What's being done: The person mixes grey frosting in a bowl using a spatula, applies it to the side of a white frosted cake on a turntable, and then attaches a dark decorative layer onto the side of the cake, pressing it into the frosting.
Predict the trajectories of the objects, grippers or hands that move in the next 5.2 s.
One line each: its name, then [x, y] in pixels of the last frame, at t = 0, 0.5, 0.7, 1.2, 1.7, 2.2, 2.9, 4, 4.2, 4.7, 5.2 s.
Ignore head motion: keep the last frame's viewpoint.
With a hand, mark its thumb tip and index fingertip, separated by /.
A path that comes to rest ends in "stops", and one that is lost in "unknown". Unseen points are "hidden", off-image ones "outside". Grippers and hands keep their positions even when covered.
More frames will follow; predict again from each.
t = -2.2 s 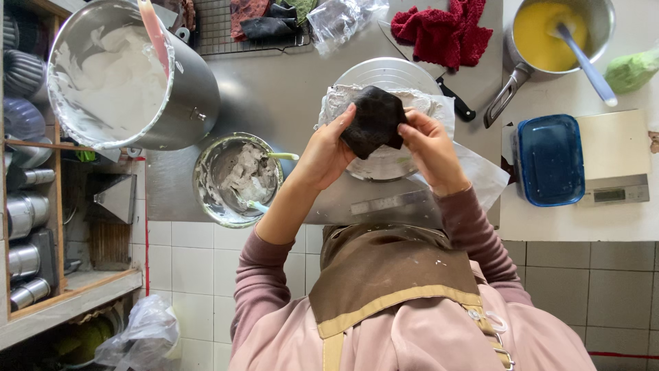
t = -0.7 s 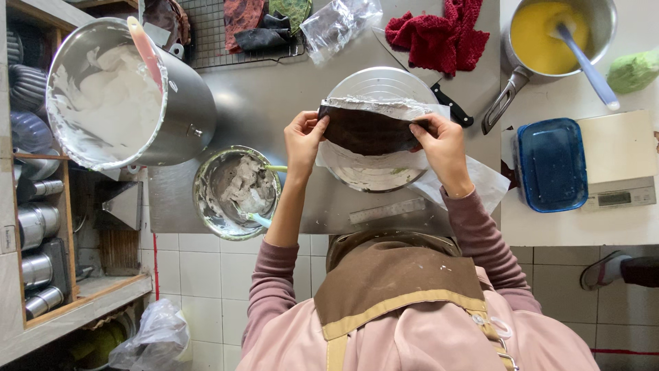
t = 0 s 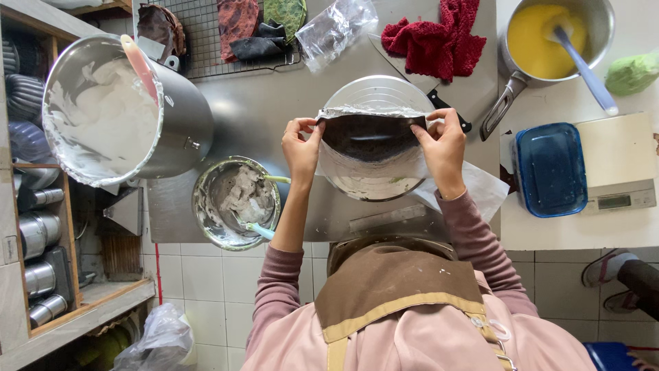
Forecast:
frosting-smeared parchment sheet: [436, 132] [436, 132] [436, 132] [436, 132] [434, 116] [439, 140] stops
left hand: [323, 123]/[316, 123] [321, 115]/[314, 113] [312, 111]/[309, 107] [305, 141]/[308, 134] [322, 166]/[316, 159] [363, 156]/[351, 130] [356, 146]/[329, 117] [250, 193]/[219, 182] [213, 222]/[189, 216] [198, 239]/[206, 233] [195, 232]/[195, 224]
right hand: [414, 126]/[431, 120] [419, 129]/[438, 121] [430, 132]/[449, 121] [446, 145]/[468, 133] [444, 123]/[451, 120] [376, 164]/[370, 136] [376, 156]/[375, 124] [329, 172]/[328, 141] [311, 170]/[312, 137] [252, 256]/[252, 238] [230, 259]/[229, 244]

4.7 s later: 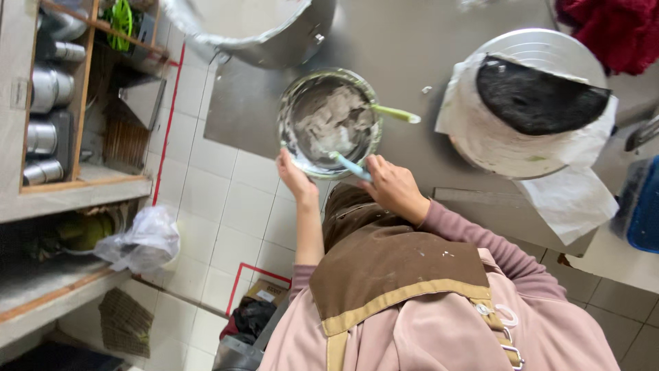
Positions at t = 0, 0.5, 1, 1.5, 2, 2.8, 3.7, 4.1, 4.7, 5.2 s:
white frosted cake: [527, 110] [527, 110] [527, 110] [527, 110] [527, 110] [527, 110] [527, 110] [522, 104] [532, 96] [534, 95]
small steel bowl of grey frosting: [329, 124] [333, 122] [334, 125] [336, 123] [343, 117] [349, 124] stops
green-handled spatula: [383, 110] [383, 110] [372, 123] [377, 132] [559, 122] [390, 131] stops
light-blue-handled offset spatula: [340, 159] [332, 155] [336, 154] [336, 154] [336, 154] [351, 155] [552, 127] [555, 132] [563, 122] [515, 155]
frosting-smeared parchment sheet: [603, 126] [603, 126] [603, 126] [603, 126] [603, 126] [603, 126] [603, 126] [608, 108] [610, 57] [601, 44]
left hand: [282, 153]/[289, 150] [284, 144]/[284, 136] [282, 140]/[286, 133] [284, 137]/[287, 127] [289, 126]/[296, 124] [298, 142]/[304, 133] [463, 160]/[461, 161] [445, 140]/[465, 133] [447, 163]/[473, 151] [462, 167]/[482, 159]
right hand: [360, 186]/[368, 167] [339, 181]/[343, 165] [386, 140]/[382, 134] [393, 154]/[384, 147] [565, 158]/[567, 161] [362, 180]/[373, 166] [566, 160]/[576, 151] [617, 157]/[625, 138] [620, 147]/[625, 145] [585, 170]/[584, 163]

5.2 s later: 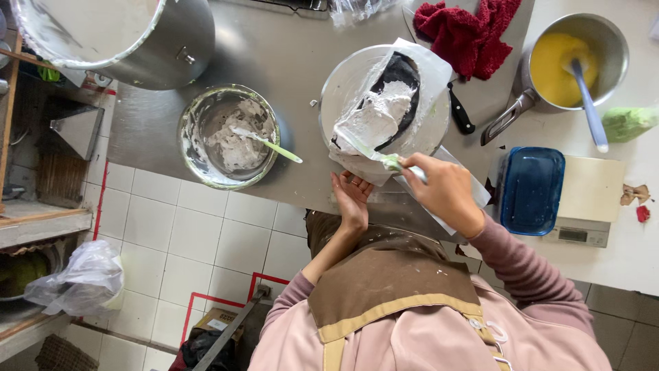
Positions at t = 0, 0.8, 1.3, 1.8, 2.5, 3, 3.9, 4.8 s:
light-blue-handled offset spatula: [391, 162] [417, 137] [425, 121] [434, 112] [410, 130] [434, 117] [433, 111] [439, 124]
frosting-smeared parchment sheet: [430, 66] [429, 67] [436, 75] [441, 79] [438, 73] [439, 72] [440, 79] [446, 84]
left hand: [332, 175]/[356, 167] [328, 175]/[355, 167] [322, 171]/[350, 165] [318, 170]/[345, 162] [322, 172]/[346, 161] [327, 174]/[347, 162] [315, 168]/[335, 155] [310, 162]/[335, 149]
right hand: [407, 172]/[408, 166] [430, 147]/[433, 146] [444, 127]/[449, 123] [456, 116]/[460, 110] [424, 140]/[427, 133] [440, 126]/[445, 131] [450, 121]/[453, 118] [451, 136]/[457, 136]

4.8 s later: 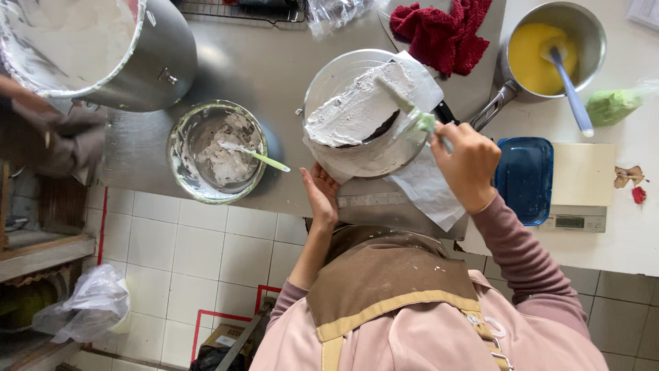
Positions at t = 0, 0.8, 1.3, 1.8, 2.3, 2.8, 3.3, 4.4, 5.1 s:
light-blue-handled offset spatula: [423, 122] [409, 151] [424, 135] [383, 150] [389, 144] [405, 118] [416, 102] [422, 106] [423, 127]
frosting-smeared parchment sheet: [424, 82] [430, 89] [430, 88] [423, 71] [418, 70] [416, 70] [416, 69] [424, 81] [430, 94]
left hand: [300, 170]/[325, 155] [302, 167]/[325, 152] [303, 167]/[325, 153] [319, 177]/[342, 162] [321, 179]/[347, 166] [322, 180]/[347, 168] [320, 180]/[349, 170] [301, 171]/[325, 156] [293, 172]/[313, 152]
right hand: [433, 133]/[440, 132] [421, 163]/[426, 165] [435, 146]/[440, 146] [393, 159]/[404, 163] [403, 155]/[409, 155] [414, 126]/[427, 135] [423, 113]/[433, 114] [432, 113]/[439, 114] [429, 142]/[437, 143]

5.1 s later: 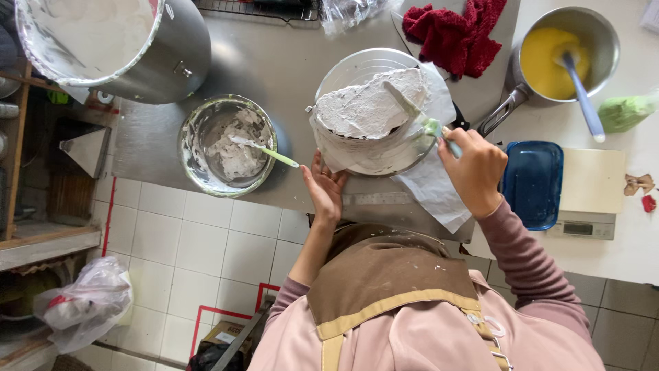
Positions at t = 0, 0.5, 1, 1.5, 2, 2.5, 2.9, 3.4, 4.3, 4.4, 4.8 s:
white frosted cake: [372, 112] [368, 116] [375, 108] [375, 117] [364, 122] [364, 103] [370, 96] [379, 100] stops
light-blue-handled offset spatula: [431, 127] [371, 83] [328, 56] hidden hidden hidden hidden [478, 89] [397, 113] [397, 117] [399, 121]
frosting-smeared parchment sheet: [439, 95] [434, 126] [431, 125] [430, 135] [414, 154] [404, 162] [395, 168] [390, 173] [348, 165] [349, 165] [342, 164]
left hand: [299, 168]/[319, 149] [303, 168]/[331, 153] [309, 168]/[342, 153] [303, 165]/[336, 148] [293, 158]/[326, 141] [288, 149]/[321, 132] [298, 152]/[311, 131] [301, 154]/[321, 140] [293, 160]/[317, 145] [293, 160]/[317, 144] [292, 157]/[313, 142]
right hand: [437, 143]/[445, 143] [389, 90]/[390, 79] [335, 49]/[340, 36] [328, 71]/[333, 70] [356, 111]/[351, 102] [376, 128]/[377, 121] [410, 139]/[416, 134] [517, 86]/[513, 71] [415, 120]/[410, 106] [415, 117]/[408, 106] [413, 124]/[410, 112]

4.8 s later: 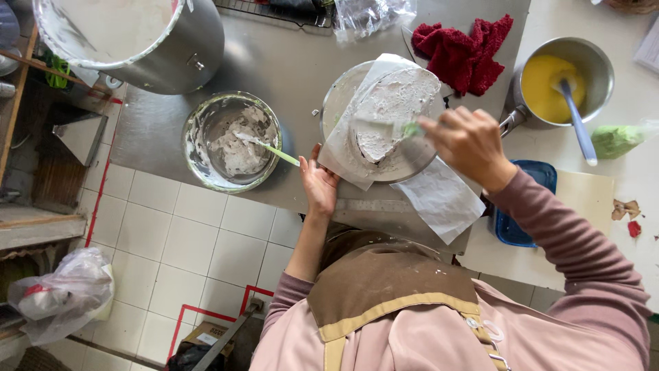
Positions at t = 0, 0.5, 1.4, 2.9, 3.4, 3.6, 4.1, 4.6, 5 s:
light-blue-handled offset spatula: [410, 130] [442, 96] [442, 102] [412, 124] [423, 109] [422, 119] [419, 118] [435, 122] [432, 137]
frosting-smeared parchment sheet: [348, 168] [345, 165] [339, 159] [332, 151] [336, 153] [336, 154] [349, 166] [347, 167] [341, 161]
left hand: [299, 157]/[320, 144] [300, 159]/[317, 144] [304, 162]/[327, 153] [298, 159]/[320, 146] [304, 162]/[324, 150] [305, 163]/[325, 151] [321, 170]/[343, 160] [319, 171]/[340, 161] [312, 167]/[333, 156]
right hand: [423, 134]/[421, 122] [450, 111]/[452, 98] [453, 114]/[455, 103] [426, 135]/[425, 121] [435, 124]/[434, 108] [435, 131]/[435, 116] [427, 133]/[433, 119] [444, 139]/[450, 126] [445, 152]/[448, 143]

